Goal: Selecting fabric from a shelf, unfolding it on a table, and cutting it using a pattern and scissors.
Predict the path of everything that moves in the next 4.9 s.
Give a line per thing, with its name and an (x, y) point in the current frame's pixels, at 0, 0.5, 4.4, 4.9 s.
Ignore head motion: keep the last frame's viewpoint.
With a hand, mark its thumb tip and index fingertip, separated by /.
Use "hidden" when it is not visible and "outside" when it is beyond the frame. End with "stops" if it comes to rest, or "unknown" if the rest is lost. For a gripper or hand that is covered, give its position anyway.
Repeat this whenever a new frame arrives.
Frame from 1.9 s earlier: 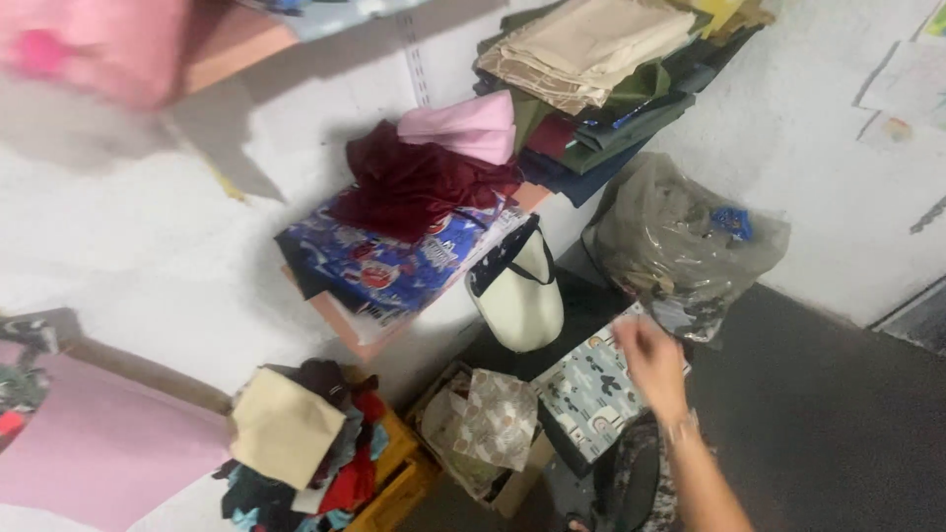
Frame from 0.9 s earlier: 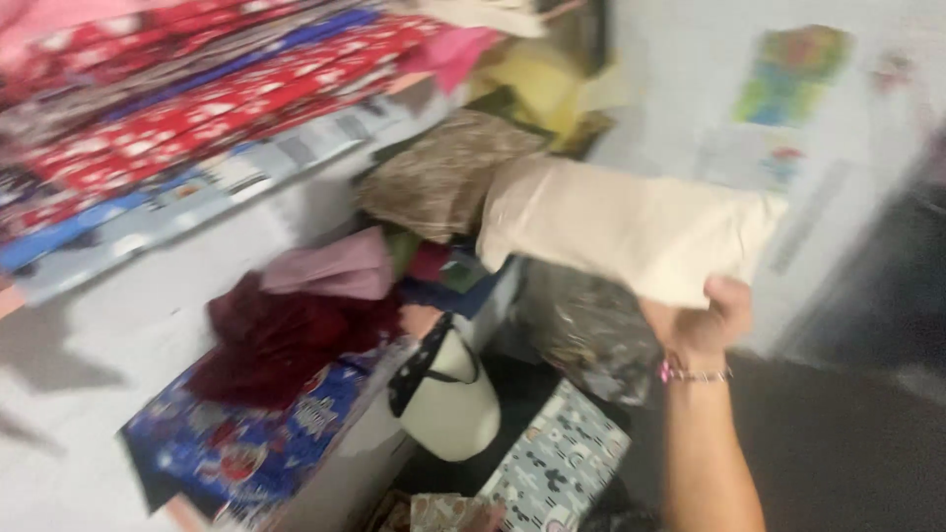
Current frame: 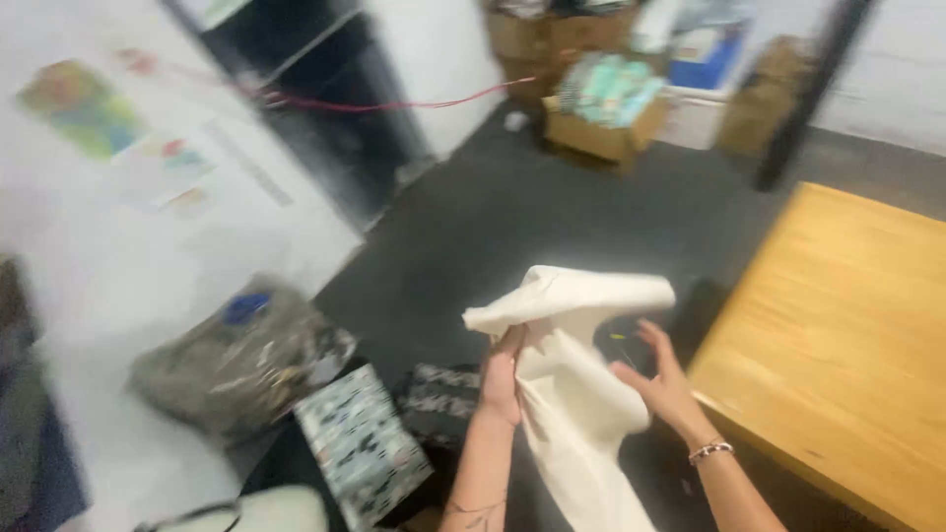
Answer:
large cream fabric: (569, 355) (831, 385) hidden hidden
left hand: (521, 325)/(533, 313) (807, 278)/(831, 284) unknown
right hand: (614, 370)/(633, 328) (862, 431)/(836, 393) outside outside

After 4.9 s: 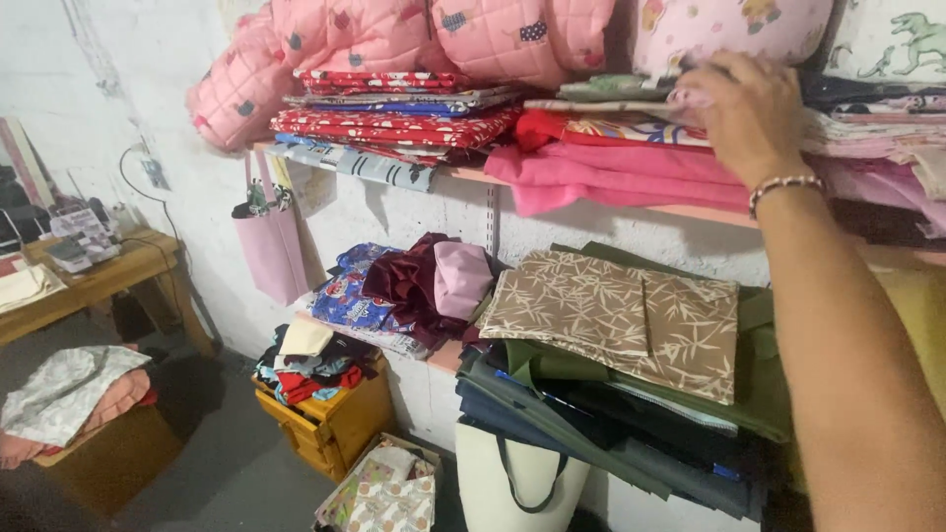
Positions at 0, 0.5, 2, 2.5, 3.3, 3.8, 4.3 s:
small cream fabric piece: hidden hidden outside outside outside (11, 362) (19, 353)
right hand: (687, 107)/(677, 85) (585, 254)/(585, 236) outside outside (22, 365)/(19, 378) (50, 316)/(53, 324) (65, 315)/(62, 324)

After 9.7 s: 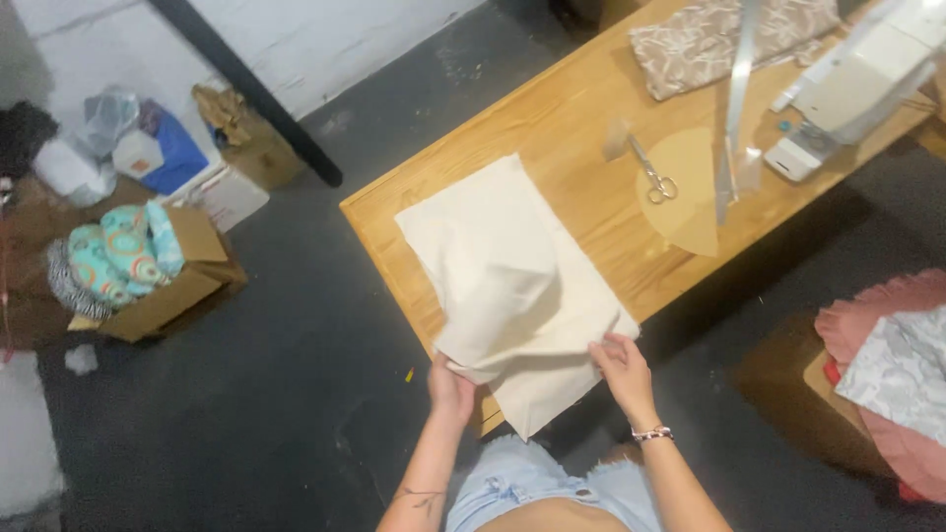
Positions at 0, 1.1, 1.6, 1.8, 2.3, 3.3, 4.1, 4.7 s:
large cream fabric: (510, 288) (508, 279) (456, 328) (441, 327) (471, 306) (538, 295) (299, 249) (446, 153)
left hand: (449, 344)/(455, 333) (470, 296)/(451, 307) (283, 390)/(262, 402) (189, 484)/(162, 489) (265, 382)/(233, 397) (439, 348)/(439, 338) outside (327, 376)/(312, 331)
right hand: (590, 345)/(609, 337) (600, 291)/(603, 280) (597, 274)/(595, 265) (610, 198)/(611, 188) (605, 190)/(607, 189) (624, 230)/(596, 226) outside (607, 62)/(583, 43)

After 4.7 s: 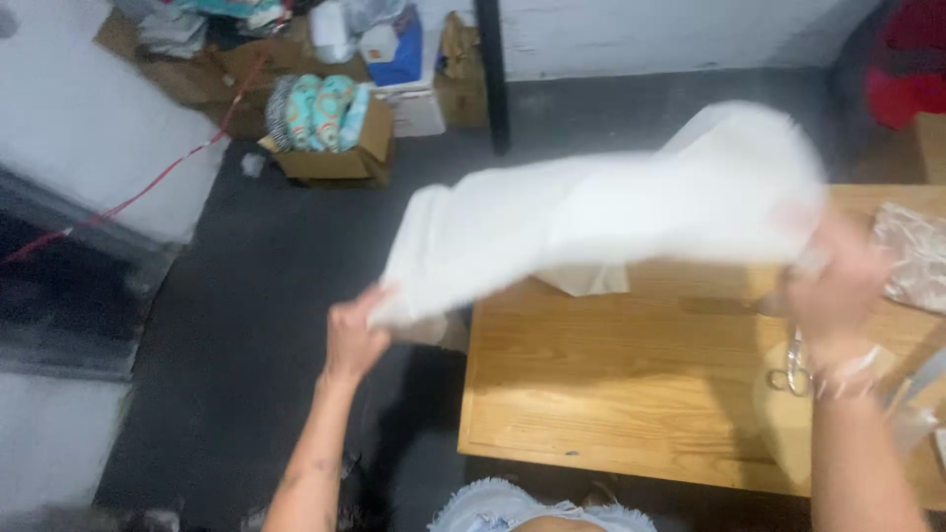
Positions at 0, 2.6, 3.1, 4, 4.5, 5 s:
large cream fabric: (591, 214) (488, 275) (618, 325) (628, 209) (597, 283) (621, 315)
right hand: (803, 242)/(790, 210) (746, 470)/(703, 445) (700, 484)/(687, 481) (708, 230)/(745, 202) (727, 369)/(725, 378) (769, 473)/(764, 480)

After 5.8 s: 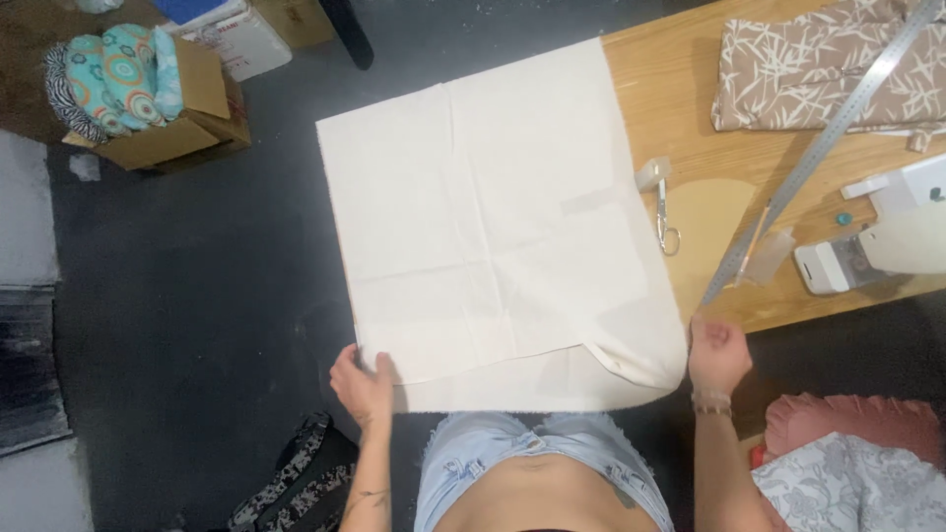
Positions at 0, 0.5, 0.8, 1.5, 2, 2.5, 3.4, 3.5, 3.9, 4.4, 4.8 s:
large cream fabric: (495, 244) (493, 246) (493, 246) (493, 246) (499, 249) (499, 230) (468, 194) (469, 196) (483, 204) stops
tan semicircular paper pattern: (712, 236) (714, 254) (766, 274) (748, 216) (735, 231) stops
long metal ruler: (816, 151) (866, 89) stops
left hand: (385, 359)/(358, 348) (476, 338)/(455, 309) (472, 342)/(449, 306) (513, 409)/(515, 390) (501, 403)/(506, 395) (482, 226)/(469, 187) (490, 243)/(486, 281) (486, 239)/(493, 266) (515, 234)/(495, 239) (468, 231)/(469, 225) (421, 211)/(418, 200)
right hand: (691, 317)/(705, 326) (729, 303)/(741, 304) (795, 310)/(794, 306) (796, 297)/(798, 290) (715, 301)/(705, 277) (607, 328)/(614, 304) (604, 256)/(616, 261) (600, 250)/(614, 256) (591, 257)/(605, 267) (601, 302)/(607, 266) (598, 242)/(606, 233)

